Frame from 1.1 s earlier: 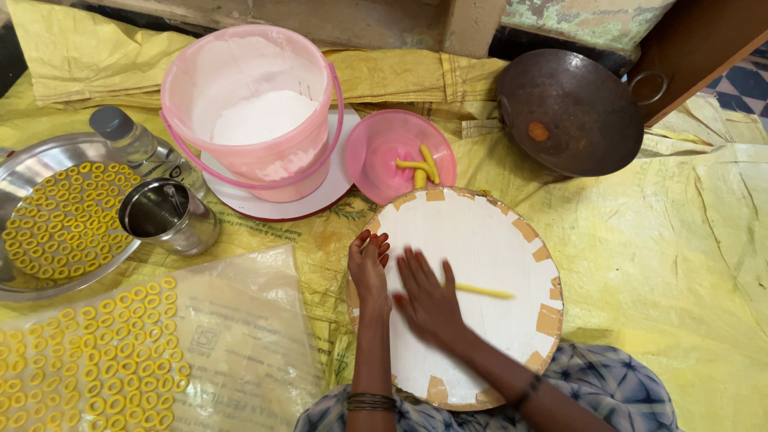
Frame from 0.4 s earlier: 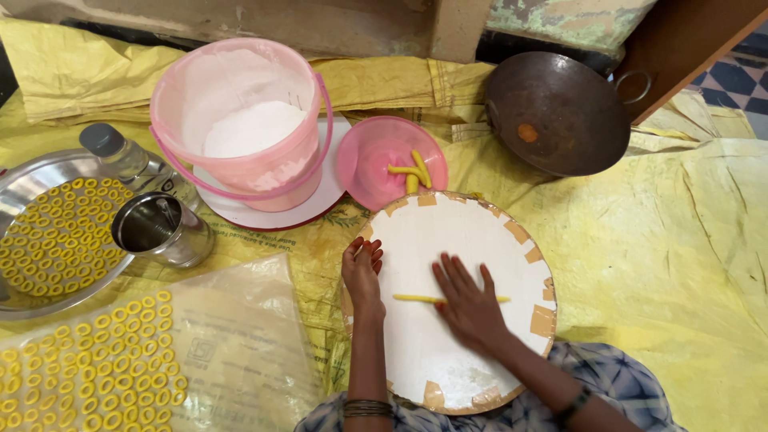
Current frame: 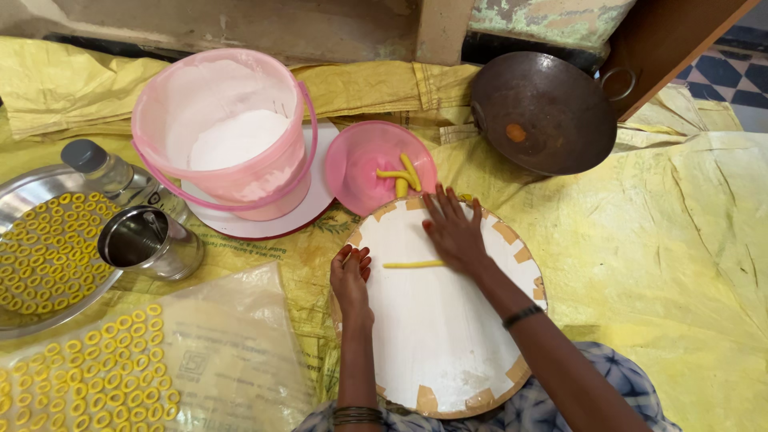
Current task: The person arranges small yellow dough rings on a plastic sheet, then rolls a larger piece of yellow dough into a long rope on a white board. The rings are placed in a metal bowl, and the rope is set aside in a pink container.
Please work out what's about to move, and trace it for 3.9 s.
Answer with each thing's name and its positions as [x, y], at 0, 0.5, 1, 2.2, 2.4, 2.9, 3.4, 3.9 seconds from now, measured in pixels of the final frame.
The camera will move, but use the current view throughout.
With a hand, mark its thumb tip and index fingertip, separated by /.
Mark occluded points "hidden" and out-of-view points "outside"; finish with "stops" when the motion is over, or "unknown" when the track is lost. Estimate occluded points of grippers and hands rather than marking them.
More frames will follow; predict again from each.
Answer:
yellow dough rope: [442, 263] [449, 311] [452, 274] [464, 294] [463, 257] [473, 306] [466, 258] [471, 294]
right hand: [426, 225]/[428, 194] [440, 315]/[435, 275] [446, 247]/[445, 215] [468, 279]/[468, 244] [464, 219]/[468, 189] [481, 297]/[480, 260] [451, 213]/[456, 183] [417, 316]/[416, 276]

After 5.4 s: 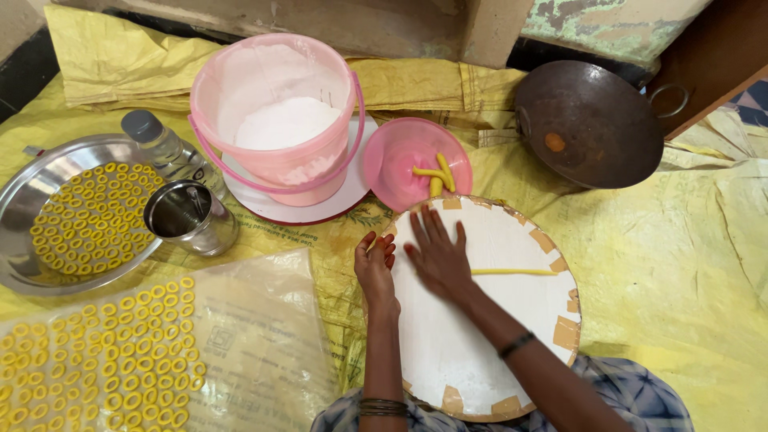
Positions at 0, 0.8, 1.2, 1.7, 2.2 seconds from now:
yellow dough rope: [481, 271] [473, 271] [479, 303] [471, 285] [470, 274]
right hand: [408, 248]/[414, 213] [397, 249]/[402, 215] [397, 297]/[396, 260] [392, 279]/[393, 245] [394, 246]/[396, 213]

